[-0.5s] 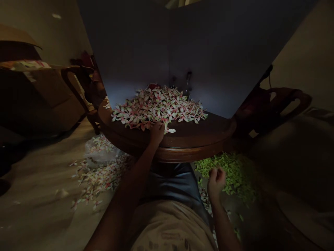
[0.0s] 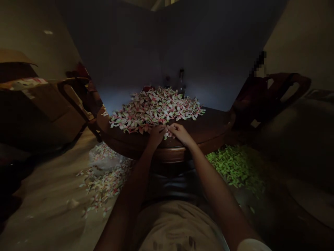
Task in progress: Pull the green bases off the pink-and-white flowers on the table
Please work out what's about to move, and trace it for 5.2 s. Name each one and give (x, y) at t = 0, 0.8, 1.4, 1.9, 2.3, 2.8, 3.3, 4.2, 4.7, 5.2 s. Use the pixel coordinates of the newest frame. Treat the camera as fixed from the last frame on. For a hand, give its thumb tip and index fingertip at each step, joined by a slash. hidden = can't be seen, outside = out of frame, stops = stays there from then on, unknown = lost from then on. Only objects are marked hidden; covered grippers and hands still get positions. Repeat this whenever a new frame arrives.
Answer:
pink-and-white flower: (168, 132) (168, 133) (169, 134) (179, 124) (192, 133) hidden hidden hidden hidden hidden
pink-and-white flower: hidden hidden hidden hidden hidden hidden (159, 127) (169, 130) stops
left hand: (166, 129)/(167, 128) (168, 130)/(169, 128) (168, 131)/(169, 131) (156, 125)/(155, 127) (155, 123)/(154, 125) (157, 124)/(156, 125) (159, 125)/(159, 125) (168, 129)/(167, 126) stops
right hand: (167, 127)/(168, 131) (169, 128)/(170, 131) (171, 131)/(169, 132) (180, 124)/(179, 125) (201, 129)/(198, 132) (228, 197)/(225, 203) (219, 173)/(222, 170) (168, 124)/(168, 129) stops

